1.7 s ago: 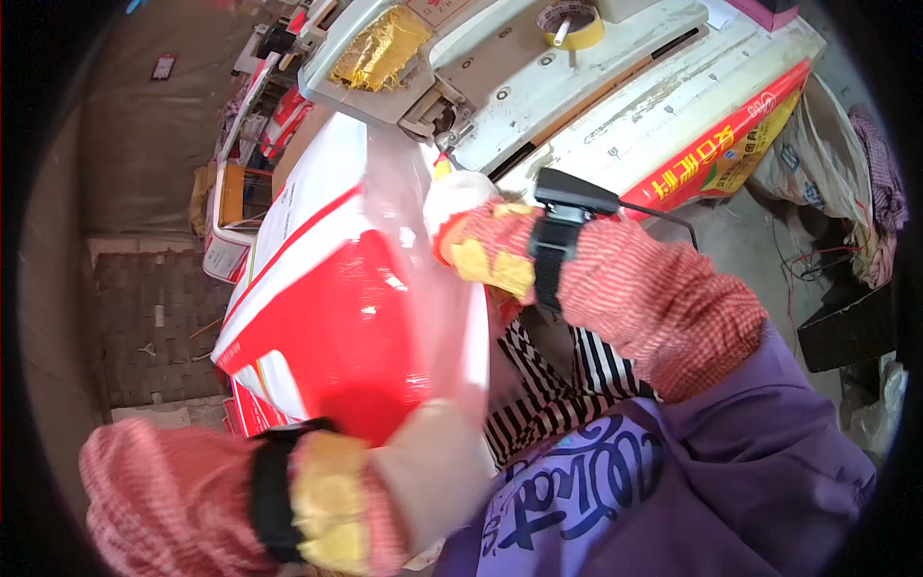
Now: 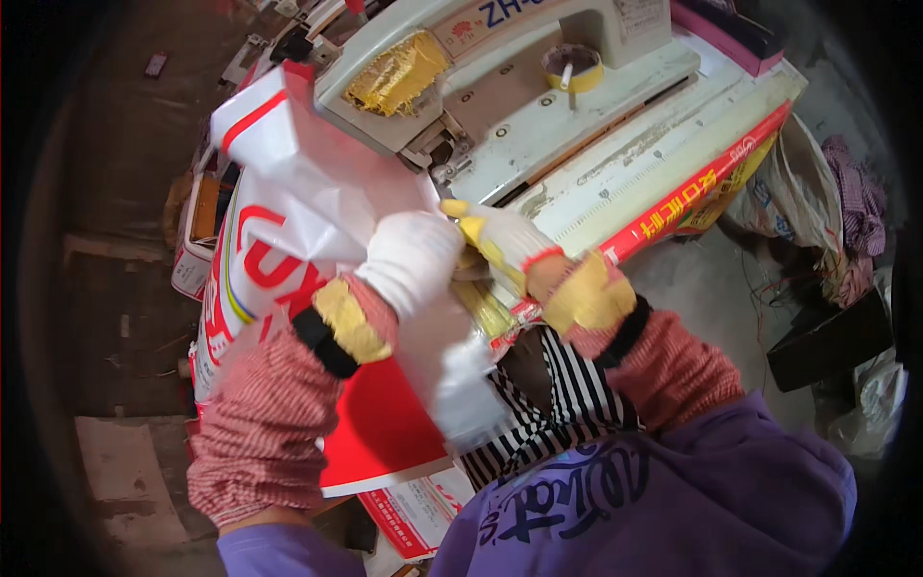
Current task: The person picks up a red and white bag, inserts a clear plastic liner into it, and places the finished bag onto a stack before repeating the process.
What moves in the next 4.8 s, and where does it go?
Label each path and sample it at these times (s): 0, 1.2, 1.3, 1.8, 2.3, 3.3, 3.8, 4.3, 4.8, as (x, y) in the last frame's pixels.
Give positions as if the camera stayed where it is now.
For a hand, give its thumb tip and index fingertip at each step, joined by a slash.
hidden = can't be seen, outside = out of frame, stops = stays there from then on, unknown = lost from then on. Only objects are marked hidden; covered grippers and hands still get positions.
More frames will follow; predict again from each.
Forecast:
red and white woven bag: (310, 231) (273, 509) (296, 529) (401, 537) (444, 490) (381, 535) stops
clear plastic liner: hidden hidden hidden (371, 398) (371, 398) (413, 371) (415, 351) (417, 346) (374, 353)
left hand: (445, 251)/(440, 253) (313, 515)/(321, 500) (340, 551)/(343, 533) (518, 564)/(522, 565) (513, 547)/(517, 546) (425, 484)/(406, 480) (413, 373)/(406, 370) (392, 371)/(391, 369) (340, 400)/(351, 397)
right hand: (453, 225)/(440, 216) (450, 381)/(420, 384) (488, 303)/(443, 333) (431, 446)/(449, 434) (449, 422)/(448, 420) (480, 428)/(484, 434) (465, 349)/(476, 353) (433, 320)/(435, 316) (377, 417)/(395, 401)

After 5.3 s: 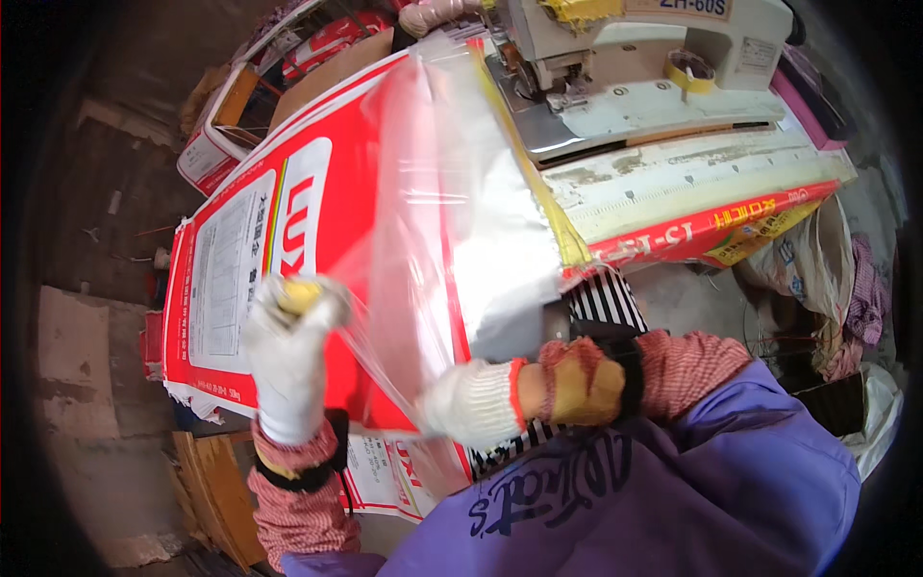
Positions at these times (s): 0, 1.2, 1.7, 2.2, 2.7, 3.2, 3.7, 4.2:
red and white woven bag: (310, 260) (319, 300) (325, 306) (325, 314) (326, 297) (378, 285) (373, 305) (367, 287)
clear plastic liner: (411, 274) (403, 213) (441, 199) (417, 225) (355, 235) (420, 165) (424, 205) (425, 216)
left hand: (325, 298)/(320, 294) (402, 92)/(410, 79) (409, 105)/(432, 69) (394, 115)/(389, 118) (333, 15)/(331, 20) outside outside outside
right hand: (449, 414)/(445, 401) (325, 231)/(337, 193) (351, 238)/(349, 215) (358, 239)/(357, 222) (346, 330)/(341, 321) (569, 238)/(564, 222) (548, 284)/(539, 232) (515, 328)/(496, 310)

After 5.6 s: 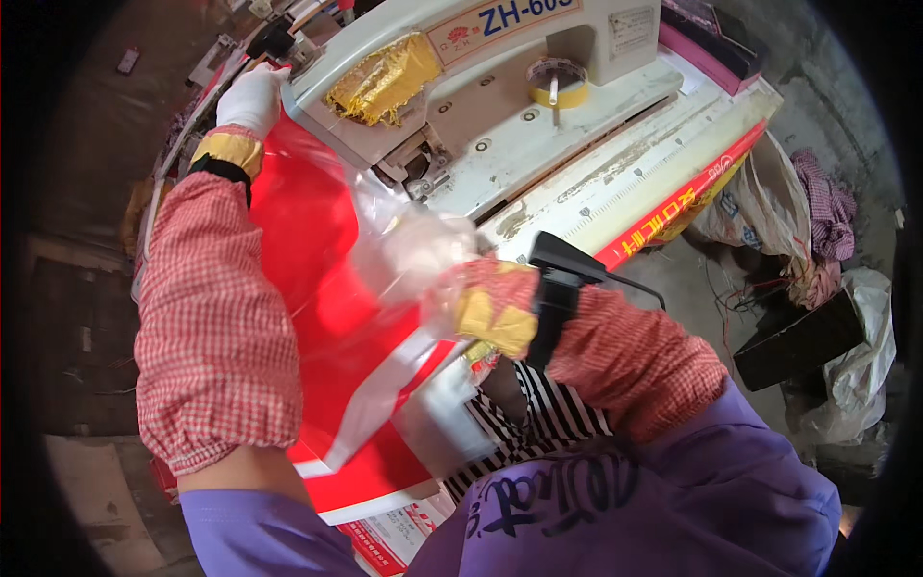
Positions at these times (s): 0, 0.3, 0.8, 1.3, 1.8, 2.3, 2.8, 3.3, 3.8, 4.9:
red and white woven bag: (325, 303) (318, 329) (294, 327) (310, 309) (298, 271) (291, 290) (284, 300) (308, 330) (294, 266) (215, 287)
clear plastic liner: (382, 252) (408, 284) (349, 265) (404, 267) (400, 222) (401, 230) (362, 271) (381, 254) (360, 226) (202, 268)
left hand: (279, 93)/(279, 77) (385, 211)/(380, 177) (349, 395)/(325, 379) (479, 494)/(473, 494) (488, 438)/(473, 416) (507, 451)/(497, 449) (313, 314)/(308, 277) (508, 513)/(495, 512) (492, 415)/(495, 401) (197, 493)/(185, 473)
right hand: (428, 274)/(421, 260) (436, 256)/(428, 237) (409, 260)/(408, 247) (417, 293)/(413, 281) (415, 261)/(414, 236) (402, 233)/(412, 207) (425, 280)/(417, 260) (414, 286)/(416, 270) (380, 279)/(393, 269) (295, 354)/(308, 351)

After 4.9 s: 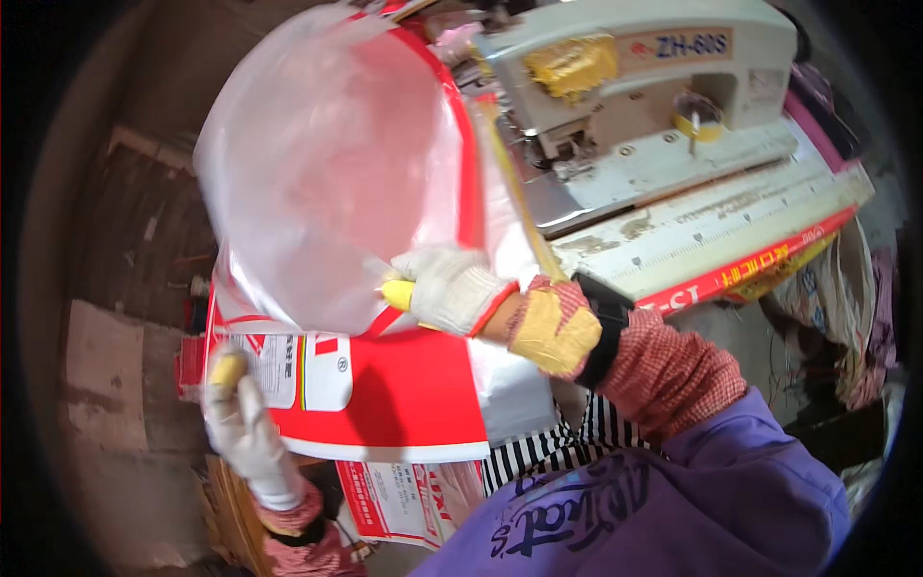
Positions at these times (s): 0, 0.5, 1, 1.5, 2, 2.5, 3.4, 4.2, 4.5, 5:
red and white woven bag: (339, 195) (300, 364) (301, 473) (315, 441) (363, 491) (417, 503) (427, 474) (392, 496) stops
clear plastic liner: (332, 173) (399, 291) hidden hidden hidden hidden hidden hidden hidden hidden
clear plastic liner: (512, 382) (512, 382) (512, 382) (512, 382) (512, 382) (512, 382) (512, 382) (507, 289) (506, 276) (510, 307)
left hand: (243, 383)/(238, 360) (308, 425)/(314, 406) (343, 531)/(347, 514) (373, 525)/(382, 513) (464, 575)/(466, 568) (486, 570)/(494, 569) (478, 540)/(475, 542) (496, 375)/(485, 368) (551, 418)/(518, 370) (536, 443)/(514, 416)
right hand: (401, 281)/(412, 284) (404, 414)/(394, 399) (432, 331)/(403, 298) (520, 274)/(518, 271) (462, 419)/(482, 419) (467, 394)/(472, 400) (474, 453)/(470, 447) (557, 395)/(550, 400) (594, 317)/(582, 321) (553, 394)/(547, 386)

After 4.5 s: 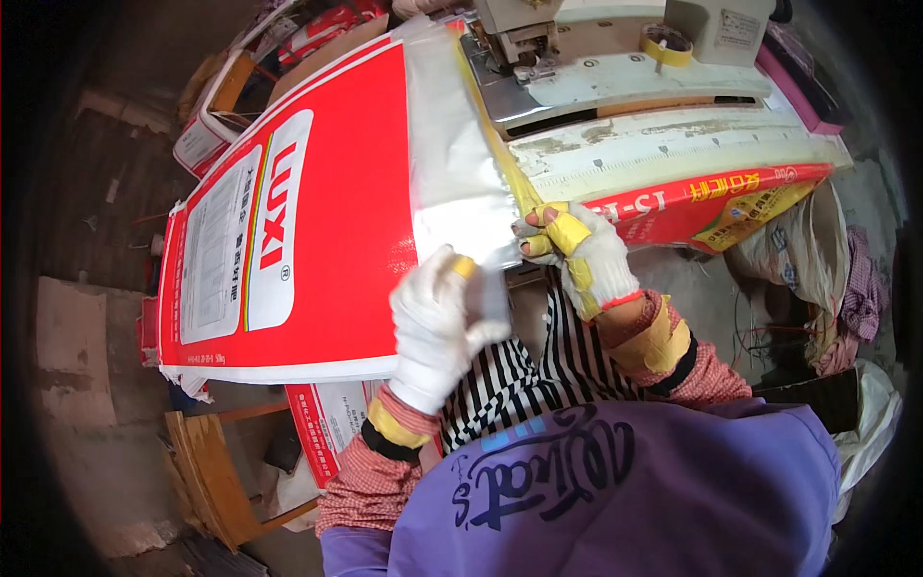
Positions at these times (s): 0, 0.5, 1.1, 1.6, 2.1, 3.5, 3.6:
red and white woven bag: (288, 216) (288, 216) (288, 216) (288, 216) (288, 216) (303, 214) (307, 224)
clear plastic liner: (454, 166) (459, 206) (448, 197) (419, 213) (448, 200) (364, 178) (342, 171)
left hand: (504, 326)/(466, 264) (489, 359)/(462, 320) (458, 328)/(440, 311) (341, 306)/(343, 306) (427, 338)/(419, 321) (278, 209)/(268, 208) (197, 183)/(183, 195)
right hand: (549, 211)/(535, 218) (506, 307)/(500, 301) (444, 290)/(465, 318) (482, 233)/(490, 219) (419, 158)/(418, 166) (363, 167)/(368, 134) (386, 405)/(371, 400)

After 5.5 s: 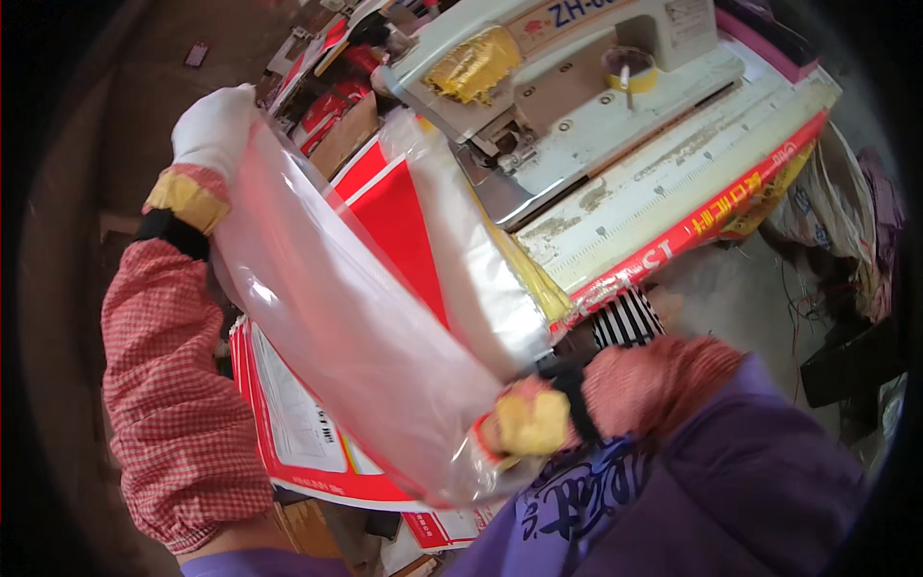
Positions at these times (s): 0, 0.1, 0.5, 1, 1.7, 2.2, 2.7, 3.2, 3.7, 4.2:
red and white woven bag: (353, 375) (383, 382) (422, 400) (410, 385) (518, 338) (502, 339) (454, 269) (498, 330) (431, 324) (417, 240)
clear plastic liner: (353, 317) (376, 291) (430, 303) (392, 305) (540, 254) (542, 272) (491, 209) (561, 270) (437, 228) (496, 255)
left hand: (247, 98)/(242, 114) (228, 108)/(225, 115) (232, 117)/(232, 117) (225, 118)/(219, 113) (451, 158)/(454, 147) (460, 179)/(466, 173) (374, 80)/(373, 71) (539, 225)/(564, 185) (440, 402)/(404, 379) (531, 435)/(523, 431)
right hand: (544, 379)/(546, 387) (557, 339)/(565, 338) (546, 299)/(549, 231) (487, 345)/(499, 333) (638, 355)/(632, 355) (645, 373)/(639, 351) (586, 234)/(557, 227) (562, 218)/(558, 213) (504, 216)/(508, 208) (559, 262)/(562, 245)

